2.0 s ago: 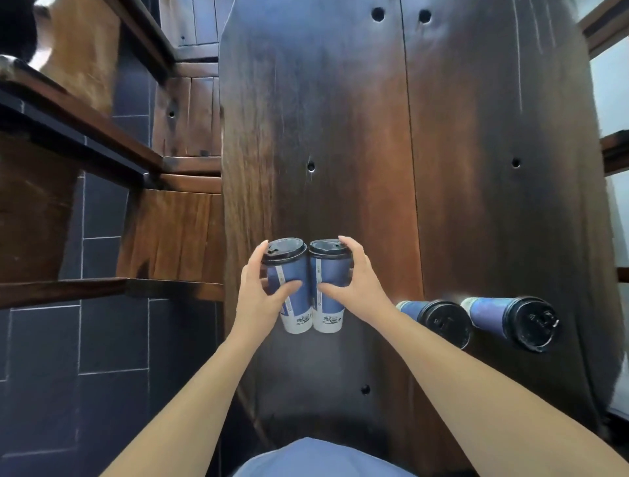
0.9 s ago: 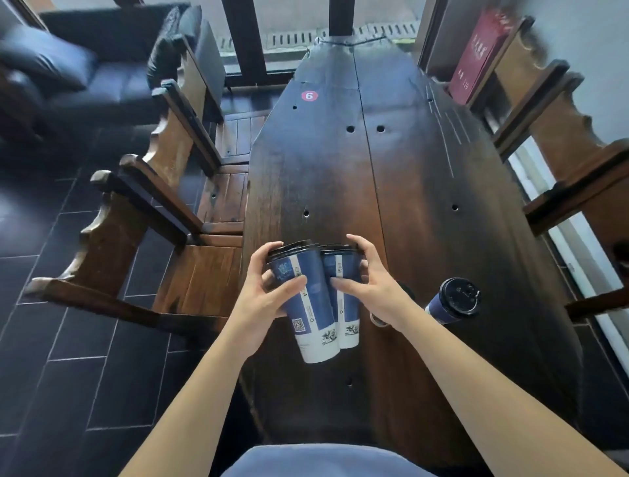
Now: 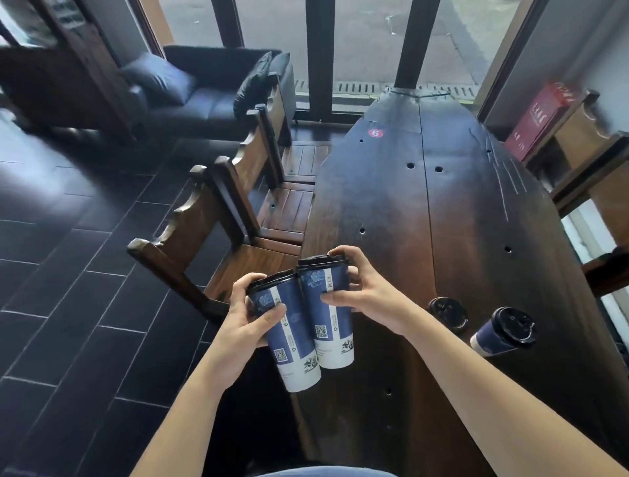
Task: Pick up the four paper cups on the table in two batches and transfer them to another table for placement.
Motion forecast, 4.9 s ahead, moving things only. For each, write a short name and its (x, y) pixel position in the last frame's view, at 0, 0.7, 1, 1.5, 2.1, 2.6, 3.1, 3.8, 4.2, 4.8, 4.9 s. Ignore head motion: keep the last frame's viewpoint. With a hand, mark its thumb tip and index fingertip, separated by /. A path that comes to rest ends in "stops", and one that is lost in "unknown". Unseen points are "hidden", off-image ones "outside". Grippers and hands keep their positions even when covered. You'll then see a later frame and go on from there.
blue paper cup with black lid: (286, 330) (58, 398) outside outside outside outside outside outside outside outside outside
blue paper cup with black lid: (328, 311) (71, 363) outside outside outside outside outside hidden hidden outside outside
left hand: (286, 309)/(268, 278) outside outside outside outside outside unknown
right hand: (325, 297)/(331, 256) (55, 350)/(55, 308) outside outside outside outside unknown

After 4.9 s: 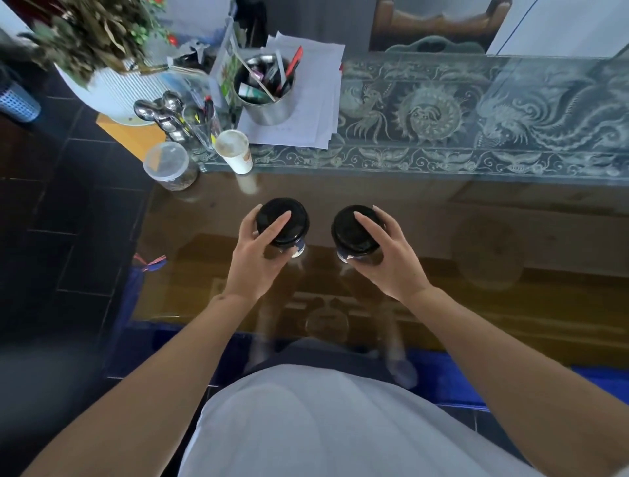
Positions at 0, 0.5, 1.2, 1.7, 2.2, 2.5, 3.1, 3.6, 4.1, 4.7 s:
left hand: (291, 252)/(288, 214) (290, 272)/(276, 226) (173, 408)/(129, 375) outside outside outside outside outside outside outside
right hand: (352, 262)/(358, 216) (353, 268)/(365, 226) (213, 389)/(193, 349) outside outside outside outside outside outside outside

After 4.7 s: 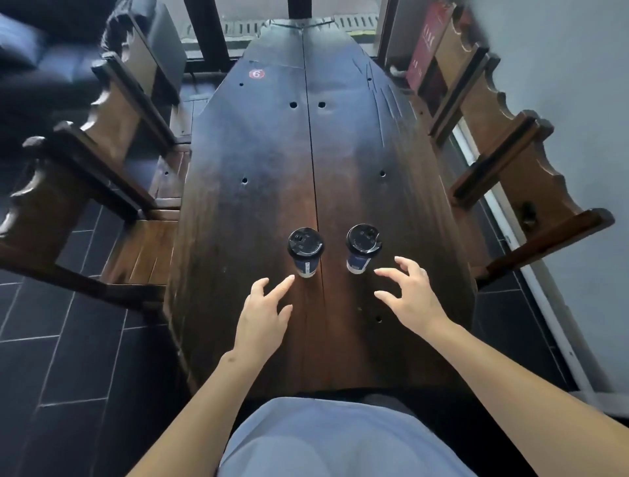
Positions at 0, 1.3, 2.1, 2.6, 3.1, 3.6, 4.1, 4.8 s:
blue paper cup with black lid: (306, 252) (301, 233) (324, 239) (350, 245) (354, 281) (233, 324) outside outside
blue paper cup with black lid: (362, 248) (351, 229) (362, 234) (397, 241) (410, 258) (282, 287) (16, 417) outside
left hand: (289, 303)/(288, 272) (307, 236)/(296, 211) (320, 216)/(308, 196) (350, 219)/(334, 195) (355, 256)/(334, 231) (220, 304)/(182, 272) outside outside
right hand: (378, 292)/(378, 272) (347, 232)/(354, 206) (356, 207)/(357, 184) (404, 213)/(399, 186) (420, 231)/(414, 203) (273, 264)/(274, 227) outside outside

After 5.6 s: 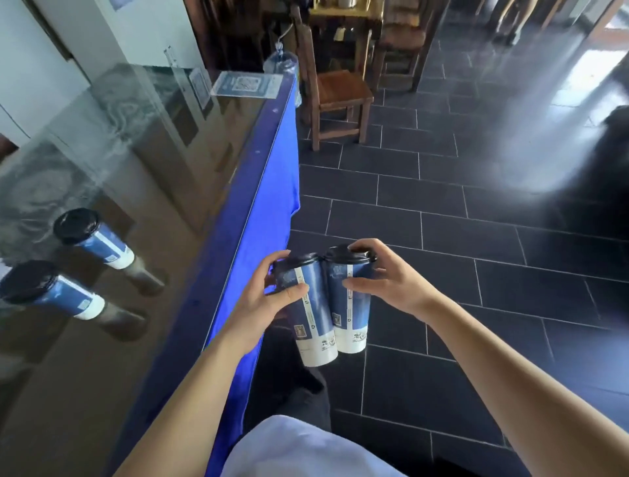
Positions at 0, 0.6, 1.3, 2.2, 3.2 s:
blue paper cup with black lid: (308, 310) (210, 183) (157, 164) (123, 174) (128, 176)
blue paper cup with black lid: (350, 299) (235, 163) (159, 140) (141, 144) (151, 145)
left hand: (306, 288)/(293, 255) (205, 172)/(190, 159) (154, 161)/(127, 161) (141, 179)/(107, 170) (150, 182)/(116, 171)
right hand: (346, 285)/(351, 254) (230, 160)/(223, 137) (159, 143)/(133, 133) (154, 152)/(127, 137) (169, 158)/(144, 139)

